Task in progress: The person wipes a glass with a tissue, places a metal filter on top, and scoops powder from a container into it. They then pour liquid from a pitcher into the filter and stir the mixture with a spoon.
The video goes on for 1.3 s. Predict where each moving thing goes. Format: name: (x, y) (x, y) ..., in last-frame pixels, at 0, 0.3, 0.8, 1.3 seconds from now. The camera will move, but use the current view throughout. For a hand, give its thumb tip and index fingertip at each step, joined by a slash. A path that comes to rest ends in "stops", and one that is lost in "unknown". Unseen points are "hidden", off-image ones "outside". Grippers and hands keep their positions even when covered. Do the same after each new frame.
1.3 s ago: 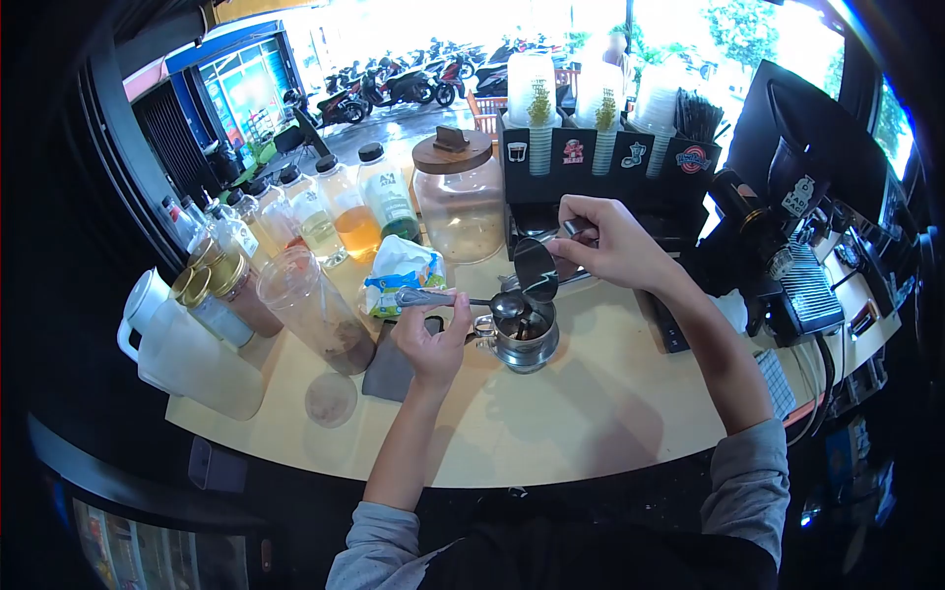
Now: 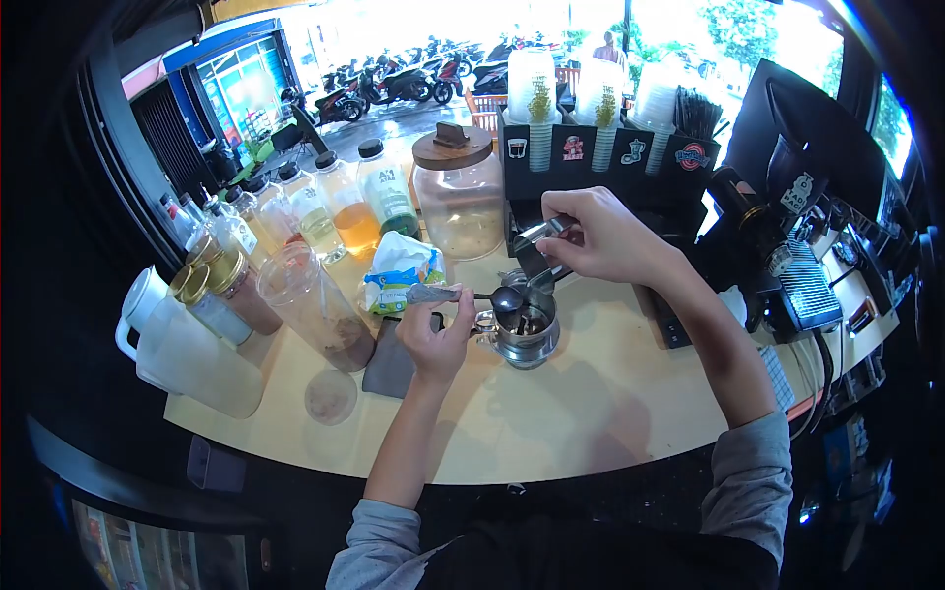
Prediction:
metal spoon: (470, 296) (473, 296) (480, 302) (497, 316)
small steel pitcher: (543, 257) (549, 262) (534, 260) (563, 272)
left hand: (467, 293)/(454, 291) (470, 294)/(459, 291) (486, 301)/(475, 295) (506, 310)/(499, 304)
right hand: (544, 246)/(573, 230) (554, 258)/(577, 239) (537, 263)/(553, 242) (564, 278)/(587, 261)

